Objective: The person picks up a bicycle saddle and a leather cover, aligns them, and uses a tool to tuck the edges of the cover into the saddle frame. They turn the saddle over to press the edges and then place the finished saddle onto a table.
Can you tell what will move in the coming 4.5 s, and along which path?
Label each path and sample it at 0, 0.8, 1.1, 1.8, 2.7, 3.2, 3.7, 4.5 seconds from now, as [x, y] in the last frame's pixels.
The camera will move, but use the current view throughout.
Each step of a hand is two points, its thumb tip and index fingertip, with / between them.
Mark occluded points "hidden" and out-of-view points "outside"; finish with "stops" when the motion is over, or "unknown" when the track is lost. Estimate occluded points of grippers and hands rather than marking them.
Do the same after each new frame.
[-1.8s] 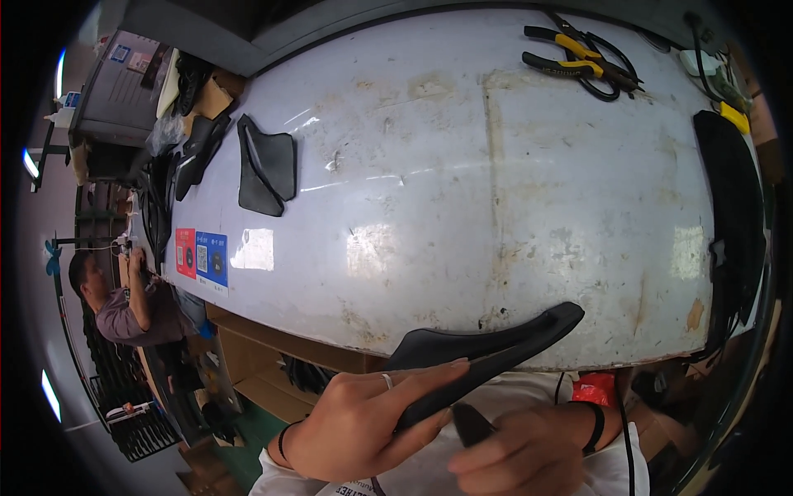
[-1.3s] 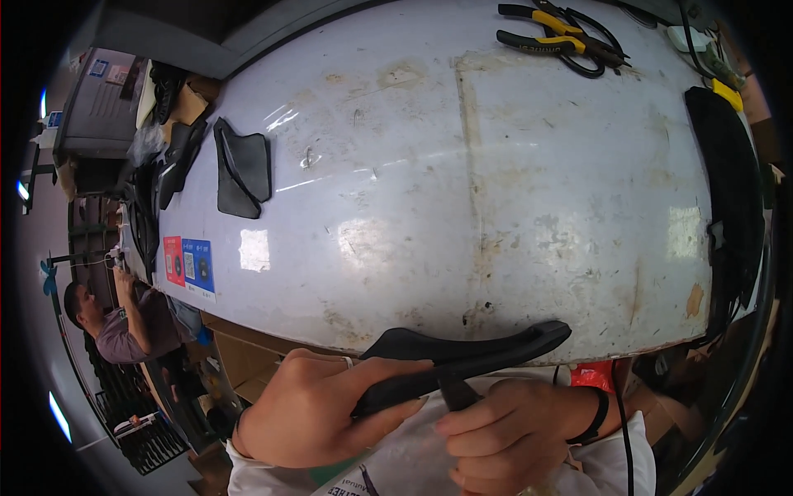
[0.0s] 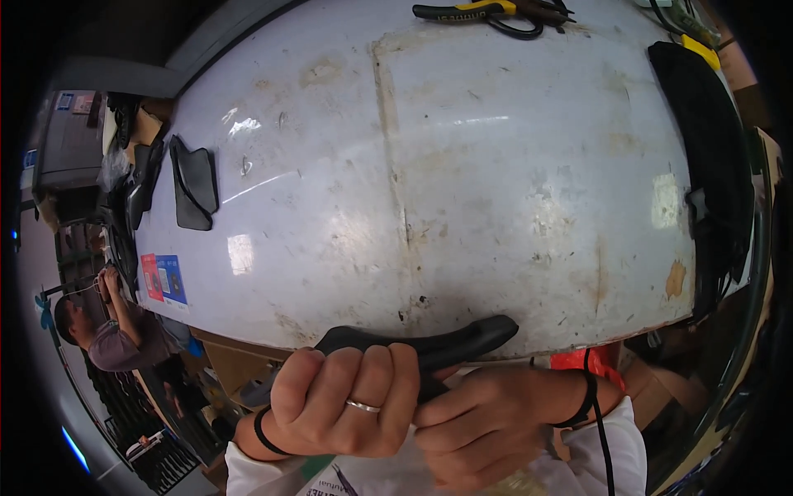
black bicycle saddle: [403, 348] [366, 353] [358, 359] [337, 381] [357, 330] [451, 380] stops
scraper tool with tape-wrapped handle: [489, 459] [582, 440] [590, 459] [467, 464] [549, 393] [439, 425] [390, 389] [444, 399]
left hand: [413, 361]/[382, 354] [480, 342]/[433, 344] [473, 368]/[423, 366] [345, 420]/[288, 397] [316, 356]/[285, 303] [453, 375]/[455, 336] [449, 382]/[448, 343] [435, 381]/[441, 352]
right hand: [442, 472]/[451, 461] [500, 458]/[503, 429] [541, 465]/[529, 435] [379, 423]/[421, 384] [477, 395]/[510, 365] outside outside/[400, 485] outside

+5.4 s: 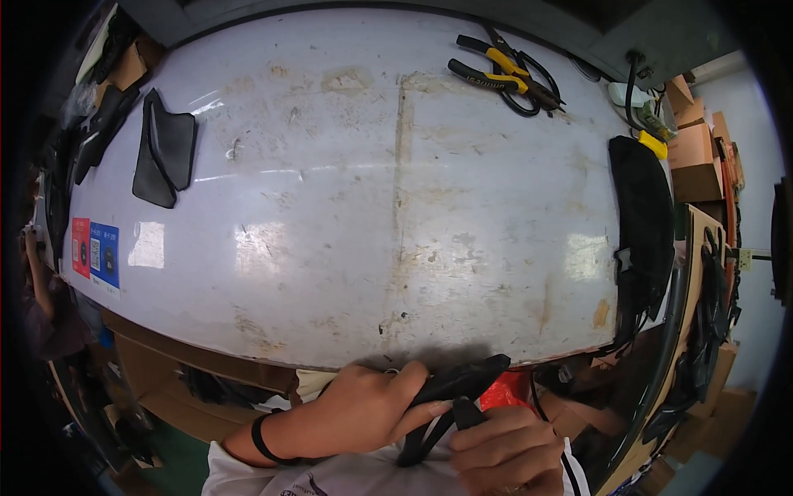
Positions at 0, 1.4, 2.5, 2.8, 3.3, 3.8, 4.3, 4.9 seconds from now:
black bicycle saddle: [449, 391] [456, 401] [454, 400] [448, 416] [450, 391] [464, 379] [446, 390] [458, 389]
scraper tool with tape-wrapped handle: [471, 418] [437, 438] [528, 461] [562, 464] [556, 436] [574, 421] [498, 465] [427, 459]
left hand: [446, 409]/[419, 385] [432, 428]/[402, 415] [427, 425]/[423, 402] [415, 439]/[420, 412] [426, 442]/[420, 387] [464, 443]/[471, 399] [432, 437]/[441, 379] [434, 430]/[445, 376]
right hand: outside outside outside/[396, 492] [512, 486]/[538, 378] [449, 445]/[501, 381] [481, 449]/[506, 400] outside outside

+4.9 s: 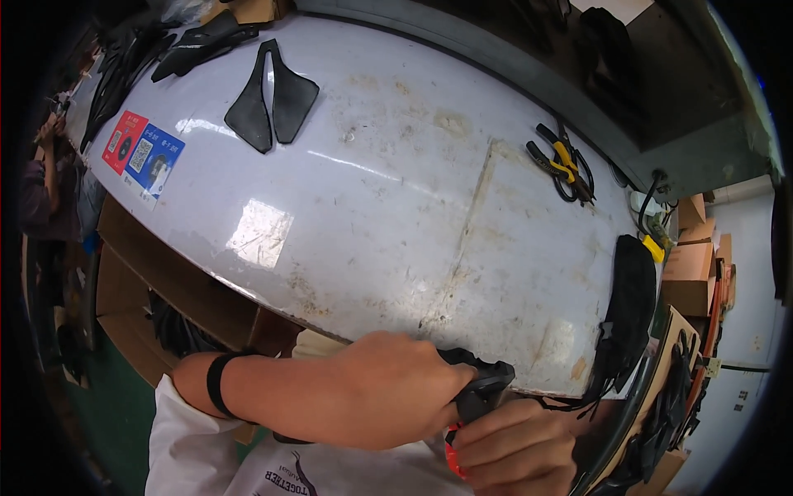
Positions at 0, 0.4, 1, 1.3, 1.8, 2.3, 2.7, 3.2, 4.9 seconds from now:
black bicycle saddle: [477, 382] [469, 375] [461, 372] [460, 373] [440, 392] [463, 380] [492, 364] [488, 381] [383, 411]
scraper tool with tape-wrapped handle: [473, 412] [488, 407] [499, 403] [494, 400] [511, 406] [445, 430] [427, 440] [577, 449] [493, 426]
left hand: [453, 410]/[465, 372] [451, 414]/[460, 376] [452, 412]/[452, 378] [448, 414]/[450, 374] [358, 463]/[376, 414] [398, 453]/[423, 399] [417, 428]/[459, 374] [418, 430]/[455, 383] [399, 430]/[419, 371]
right hand: outside/[512, 487] outside/[519, 484] outside/[511, 482] outside/[485, 479] outside/[492, 483] outside outside [540, 479]/[564, 451] outside/[542, 477]

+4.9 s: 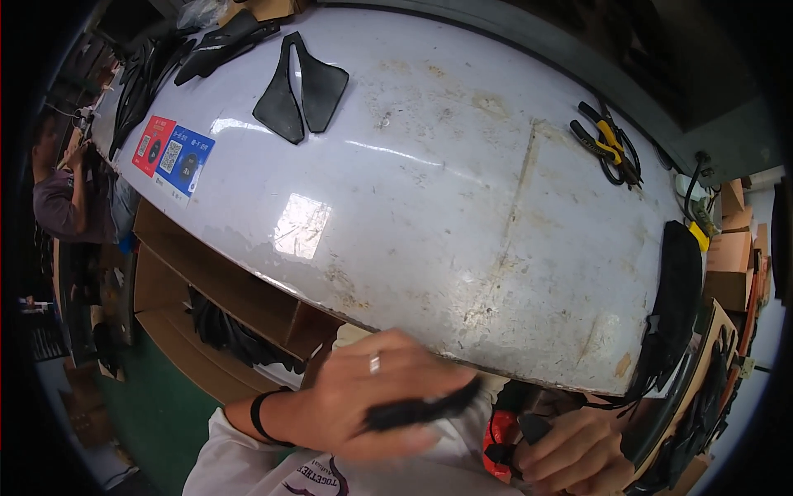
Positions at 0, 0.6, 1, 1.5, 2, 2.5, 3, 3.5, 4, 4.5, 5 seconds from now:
black bicycle saddle: [421, 409] [446, 359] [447, 357] [447, 349] [458, 327] [466, 324] [466, 329] [455, 355] [570, 426] [532, 299] [526, 342]
scraper tool with tape-wrapped handle: [537, 430] [456, 381] [458, 390] [460, 374] [547, 375] [463, 374] [483, 387] [575, 379] [569, 281] stops
left hand: [437, 430]/[464, 367] [472, 378]/[481, 357] [471, 380]/[482, 362] [461, 374]/[481, 359] [458, 366]/[480, 348] [458, 365]/[481, 346] [467, 357]/[481, 344] [463, 360]/[479, 341] [192, 432]/[316, 448] [490, 346]/[418, 238] [425, 347]/[427, 292]
right hand: outside/[577, 485] [454, 494]/[483, 463] outside/[519, 463] [494, 483]/[502, 456] [568, 357]/[555, 379] [477, 471]/[486, 455] [522, 489]/[516, 458] [543, 359]/[572, 325] [462, 412]/[454, 383] [498, 364]/[510, 345] [475, 395]/[495, 366]

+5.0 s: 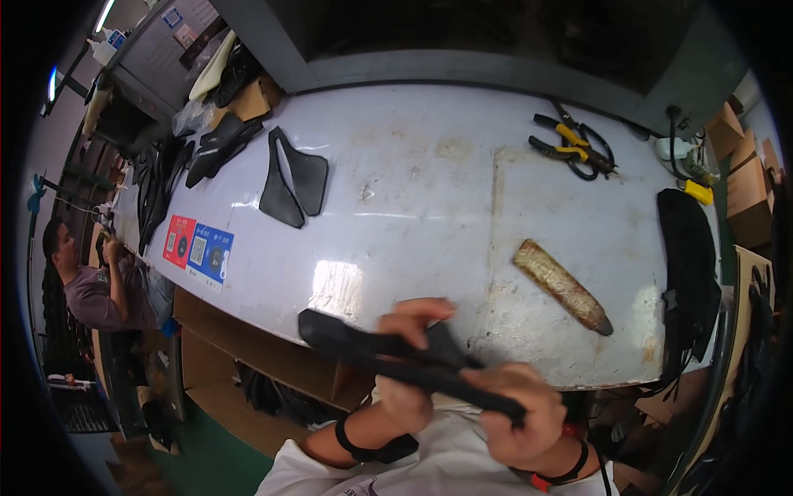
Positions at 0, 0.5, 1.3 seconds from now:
black bicycle saddle: [409, 360] [546, 428] hidden
left hand: [404, 375]/[414, 333] [465, 384]/[434, 346] [284, 209]/[254, 195]
right hand: [473, 412]/[487, 384] [470, 428]/[496, 377] [698, 358]/[698, 333]

